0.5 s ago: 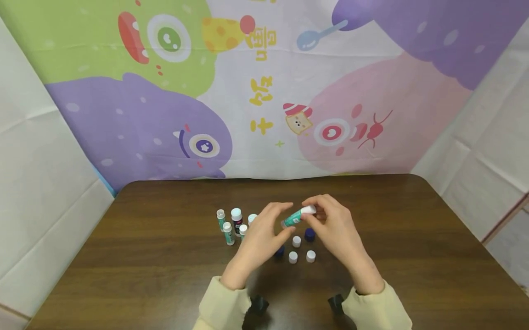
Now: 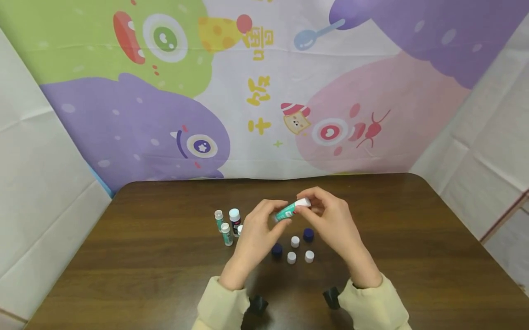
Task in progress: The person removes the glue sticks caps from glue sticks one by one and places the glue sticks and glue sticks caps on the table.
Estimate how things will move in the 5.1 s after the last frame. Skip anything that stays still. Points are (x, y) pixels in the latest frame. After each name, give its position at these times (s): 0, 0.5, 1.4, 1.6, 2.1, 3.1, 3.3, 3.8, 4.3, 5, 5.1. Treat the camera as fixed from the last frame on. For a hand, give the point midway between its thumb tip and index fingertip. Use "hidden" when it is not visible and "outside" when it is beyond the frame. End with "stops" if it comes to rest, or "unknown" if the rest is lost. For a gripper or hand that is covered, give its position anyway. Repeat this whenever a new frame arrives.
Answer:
green and white glue stick: (287, 212) (281, 215) (277, 213) (277, 213) (275, 213) (275, 212) (275, 211) (272, 211) (266, 209) (244, 203) (240, 200)
white glue stick cap: (305, 203) (298, 206) (292, 208) (293, 208) (293, 207) (294, 206) (295, 206) (296, 206) (296, 210) (301, 222) (301, 226)
left hand: (286, 211) (284, 211) (279, 210) (279, 210) (277, 210) (276, 209) (275, 209) (272, 208) (264, 206) (247, 198) (242, 197)
right hand: (293, 202) (287, 203) (288, 203) (289, 203) (288, 202) (289, 204) (289, 204) (290, 204) (291, 206) (294, 219) (294, 221)

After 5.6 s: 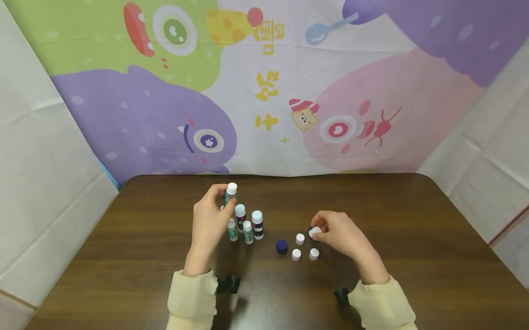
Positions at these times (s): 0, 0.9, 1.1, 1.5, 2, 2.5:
green and white glue stick: (230, 196) (211, 213) (211, 218) (222, 232) (228, 243) (233, 246)
white glue stick cap: (315, 233) (310, 256) (310, 263) (308, 272) stops
left hand: (231, 192) (212, 208) (212, 213) (223, 226) (228, 237) (233, 241)
right hand: (308, 227) (302, 251) (302, 257) (300, 265) stops

